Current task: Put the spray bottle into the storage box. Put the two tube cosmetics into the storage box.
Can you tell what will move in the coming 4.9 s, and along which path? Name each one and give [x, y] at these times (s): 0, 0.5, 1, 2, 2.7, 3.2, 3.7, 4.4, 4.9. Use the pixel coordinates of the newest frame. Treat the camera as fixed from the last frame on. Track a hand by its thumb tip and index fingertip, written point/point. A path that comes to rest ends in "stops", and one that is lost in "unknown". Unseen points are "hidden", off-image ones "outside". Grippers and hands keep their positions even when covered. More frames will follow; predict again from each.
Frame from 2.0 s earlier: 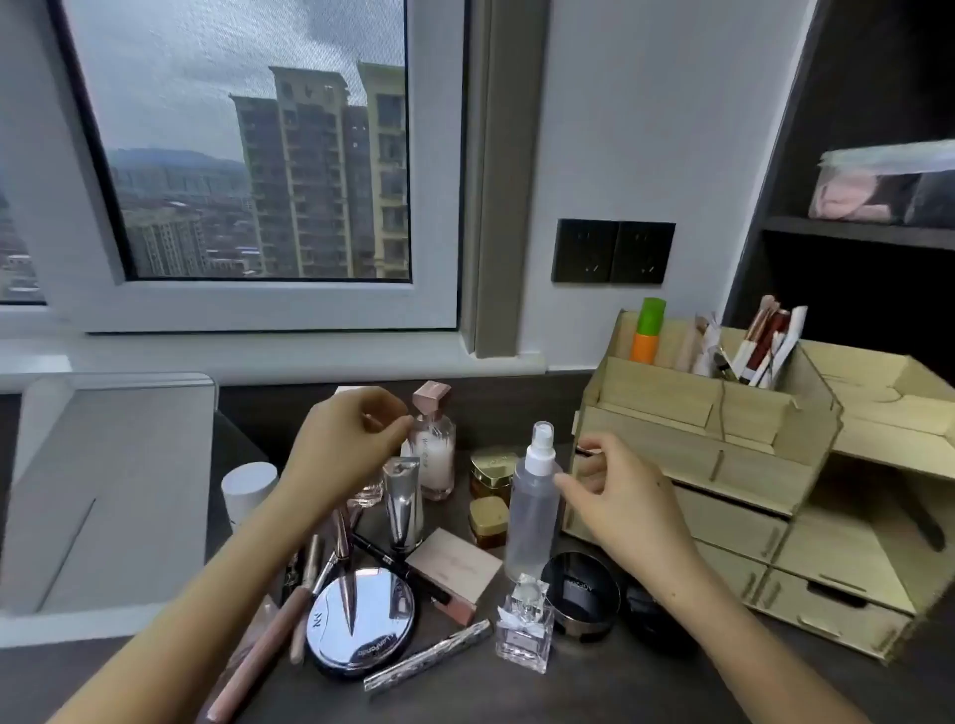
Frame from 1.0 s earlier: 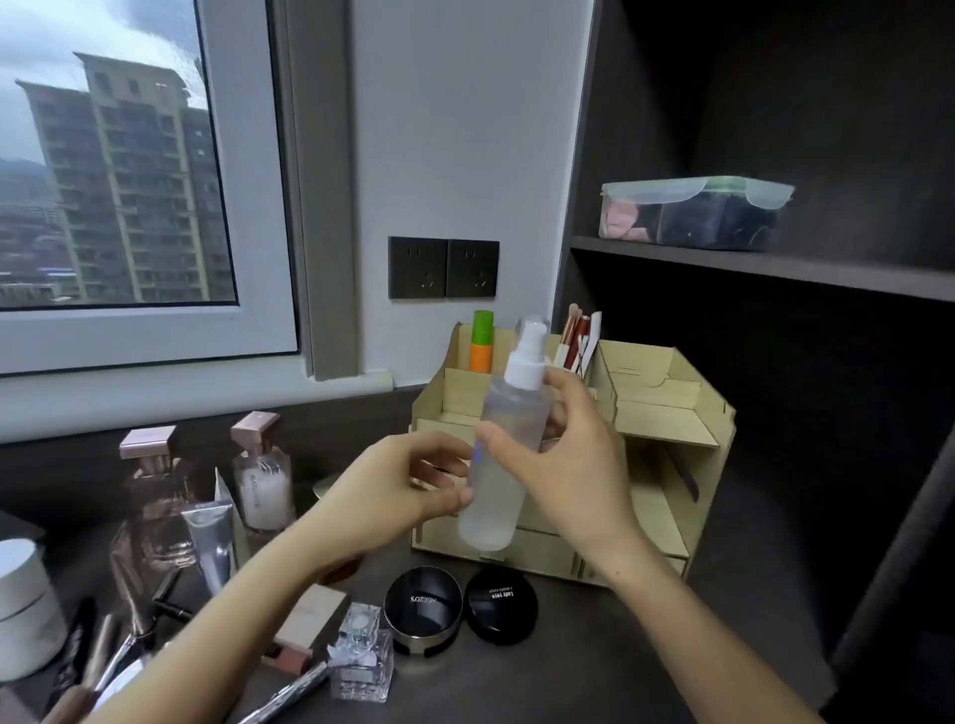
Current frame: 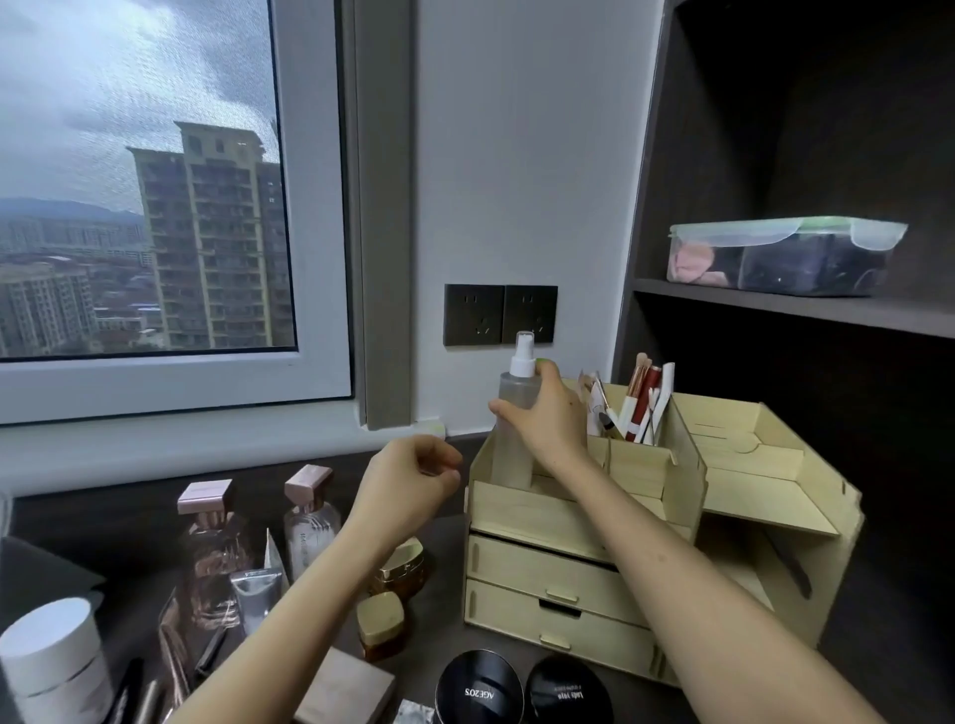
silver cosmetic tube: [258, 602] [258, 602] [258, 602] [497, 480] [564, 392] [560, 403] stops
rose gold cosmetic tube: [176, 649] [176, 649] [176, 649] [285, 533] [476, 385] [491, 396] [562, 408] [607, 364] [554, 362]
left hand: [459, 469]/[466, 457] [355, 483]/[365, 473] [85, 662]/[107, 646] [272, 448]/[268, 465] [458, 333]/[464, 348] [475, 344]/[479, 354] [549, 327]/[543, 345] [552, 396]/[528, 392] [537, 424]/[539, 403]
right hand: [489, 401]/[525, 371] [474, 447]/[481, 425] [255, 616]/[283, 556] [534, 394]/[536, 413] [579, 329]/[579, 343] [563, 342]/[580, 350] [523, 381]/[532, 362] [610, 339]/[611, 329] [552, 339]/[555, 338]

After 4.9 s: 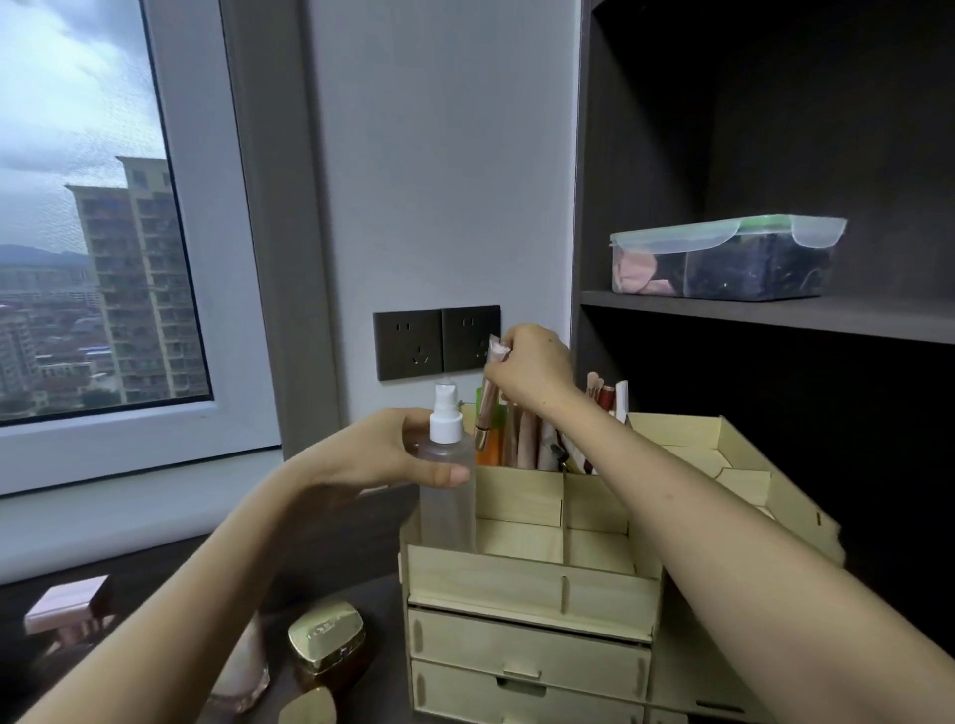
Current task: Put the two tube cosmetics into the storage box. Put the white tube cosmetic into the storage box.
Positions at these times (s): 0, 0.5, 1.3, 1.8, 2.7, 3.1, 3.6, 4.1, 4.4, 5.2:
rose gold cosmetic tube: [489, 396] [468, 412] [482, 441] [482, 441] [482, 441] [482, 441] hidden hidden hidden hidden
white cosmetic tube: [129, 722] [129, 722] [129, 722] [129, 722] outside outside [346, 504] [516, 383] [495, 414] [494, 425]
left hand: [471, 474]/[476, 446] [405, 429]/[415, 426] [387, 426]/[397, 429] [222, 536]/[231, 535] outside outside outside [404, 492]/[394, 464] [406, 475]/[398, 456] [347, 471]/[352, 466]
right hand: [492, 366]/[495, 364] [468, 374]/[482, 378] [445, 354]/[473, 371] [347, 425]/[372, 472] [144, 665]/[166, 666] [44, 714]/outside [399, 357]/[409, 376] [532, 296]/[537, 316] [506, 346]/[508, 367] [515, 292]/[532, 346]

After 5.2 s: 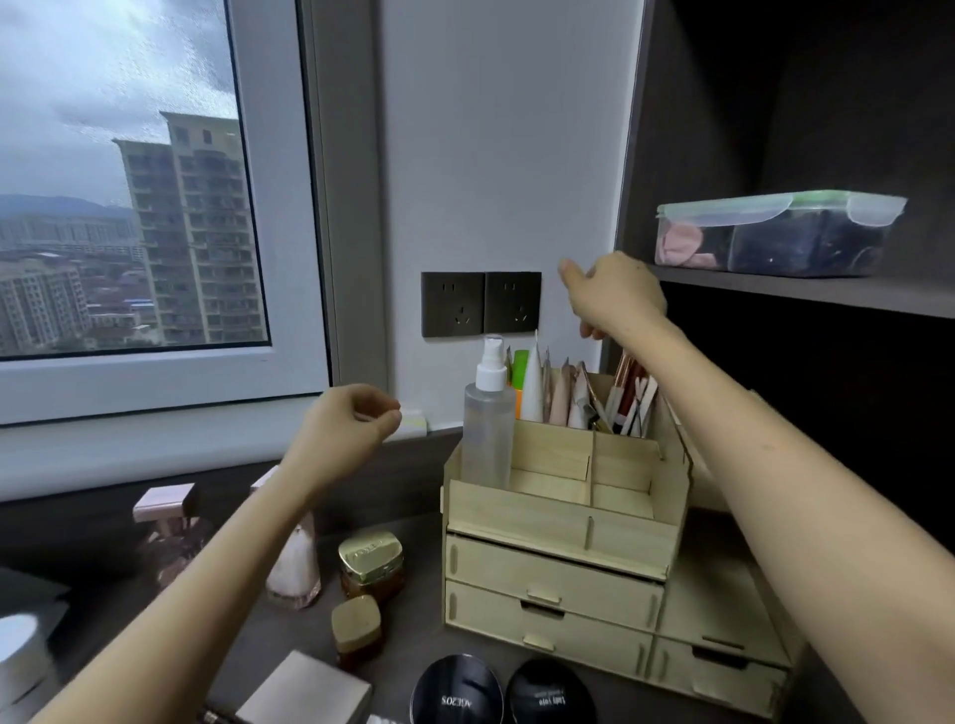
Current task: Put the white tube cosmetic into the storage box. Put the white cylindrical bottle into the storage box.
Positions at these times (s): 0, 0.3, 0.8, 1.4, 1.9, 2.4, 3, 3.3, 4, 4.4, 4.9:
frosted spray bottle: [488, 421] [488, 421] [488, 421] [488, 421] [488, 421] [488, 421] [490, 415] [488, 415] [493, 407] [498, 401] [485, 390]
white cylindrical bottle: [21, 667] [21, 667] [21, 667] [5, 684] [278, 552] [634, 412] [579, 410] [551, 444] [550, 444] [535, 441] [535, 442]
left hand: [399, 411]/[402, 407] [281, 454]/[290, 453] outside outside [270, 624]/[268, 539] [480, 461]/[464, 421] [515, 446]/[477, 397] [512, 452]/[480, 405] [519, 427]/[480, 404] [521, 422]/[480, 397] [472, 430]/[444, 388]
right hand: [562, 256]/[574, 309] [397, 378]/[421, 432] [10, 704]/[65, 600] outside/[57, 602] [254, 508]/[314, 455] [608, 393]/[656, 327] [557, 400]/[592, 352] [530, 436]/[569, 362] [548, 443]/[569, 355] [531, 446]/[558, 377] [532, 443]/[553, 371]

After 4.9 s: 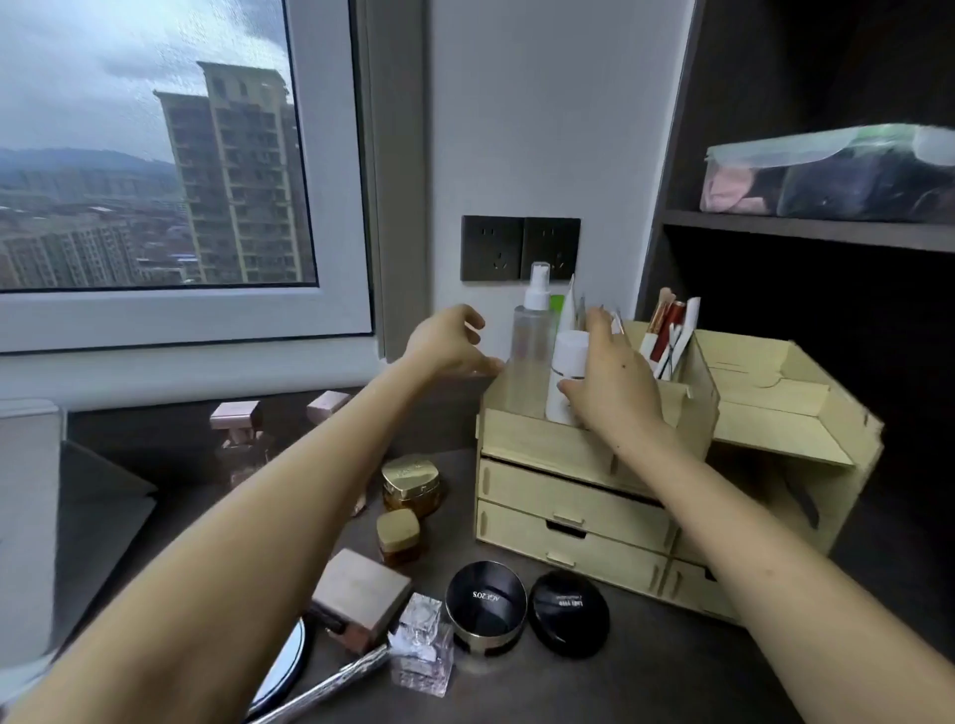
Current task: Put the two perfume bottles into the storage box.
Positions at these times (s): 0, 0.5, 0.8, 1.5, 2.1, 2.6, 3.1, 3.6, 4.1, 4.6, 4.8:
milky perfume bottle with pink cap: [331, 425] [331, 425] [335, 456] [482, 306] [532, 362] [526, 366] [516, 397] [528, 363] stops
clear perfume bottle with pink cap: [243, 445] [243, 445] [248, 470] [284, 428] [413, 345] [449, 337] [571, 308] [608, 331] [583, 365] [579, 373] [579, 373]
left hand: [507, 365]/[482, 326] [247, 446]/[224, 428] [262, 464]/[202, 461] [310, 418]/[259, 425] [443, 330]/[387, 335] [483, 325]/[420, 318] [621, 286]/[538, 293] [535, 335]/[494, 319] [525, 366]/[516, 330] [513, 365]/[514, 331] [513, 365]/[513, 331]
right hand: [564, 379]/[588, 312] [351, 468]/[376, 422] [320, 463]/[348, 430] [478, 297]/[504, 279] [520, 364]/[539, 338] [519, 376]/[547, 329] [561, 341]/[572, 310] [585, 344]/[605, 338] [568, 389]/[587, 358] [574, 408]/[580, 382] [573, 413]/[584, 371]

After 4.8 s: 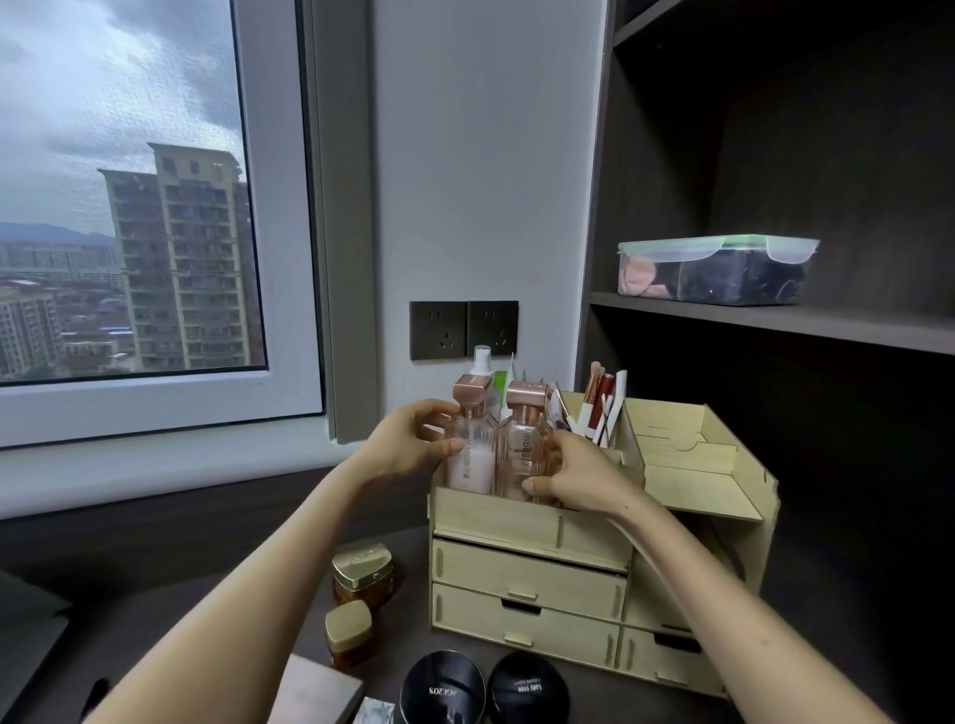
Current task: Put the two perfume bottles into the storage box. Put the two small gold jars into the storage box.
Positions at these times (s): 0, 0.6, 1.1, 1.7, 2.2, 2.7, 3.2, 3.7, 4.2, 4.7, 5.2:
larger gold-lidded amber jar: [363, 572] [363, 572] [363, 572] [349, 566] [416, 524] [672, 414] [664, 405] [654, 413] stops
left hand: [461, 442]/[460, 408] [317, 536]/[328, 518] [158, 669]/[195, 647] [257, 589]/[276, 575] [365, 583]/[368, 572] [448, 543]/[457, 539] [478, 507]/[488, 506] [470, 510]/[477, 509] [467, 513]/[477, 512] [418, 530]/[432, 529] [292, 618]/[312, 605]
right hand: [520, 486]/[529, 443] [423, 591]/[413, 581] [347, 615]/[328, 585] [336, 586]/[357, 538] [394, 541]/[407, 459] [651, 419]/[668, 346] [655, 418]/[650, 383] [661, 422]/[637, 386] [655, 423]/[638, 384] [584, 429]/[567, 399] [395, 658]/[359, 606]

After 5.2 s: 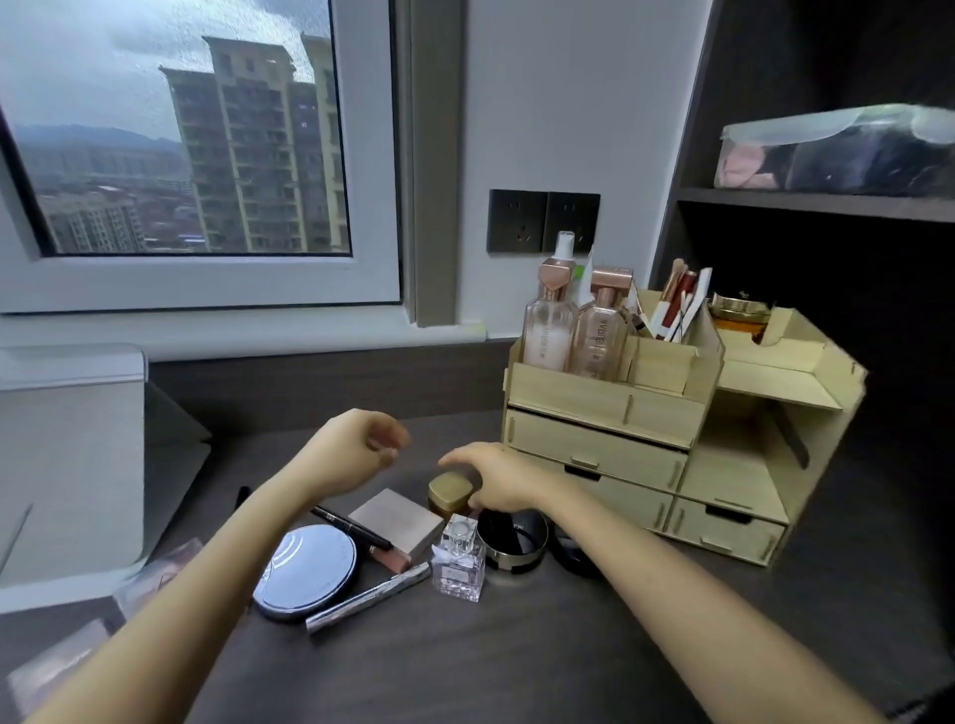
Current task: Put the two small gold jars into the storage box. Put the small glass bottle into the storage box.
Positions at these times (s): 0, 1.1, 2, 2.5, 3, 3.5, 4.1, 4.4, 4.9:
small gold jar: [451, 494] [770, 273] [754, 280] [788, 323] [787, 322] [792, 331] [792, 331] [792, 331] hidden
small square glass bottle with bow: [458, 558] [458, 558] [458, 558] [458, 558] [458, 558] [458, 558] [457, 562] [606, 408] [755, 293]
left hand: [392, 452]/[407, 446] [511, 406]/[521, 411] [505, 406]/[516, 410] [509, 414]/[519, 419] [502, 410]/[513, 414] [451, 428]/[461, 427] [405, 498]/[418, 493] [467, 453]/[484, 452] [515, 420]/[528, 419]
right hand: [472, 498]/[441, 458] [752, 281]/[774, 246] [741, 279]/[750, 252] [789, 335]/[771, 304] [802, 340]/[775, 325] [594, 412]/[579, 402] [452, 573]/[435, 513] [580, 425]/[587, 354] [735, 310]/[740, 259]

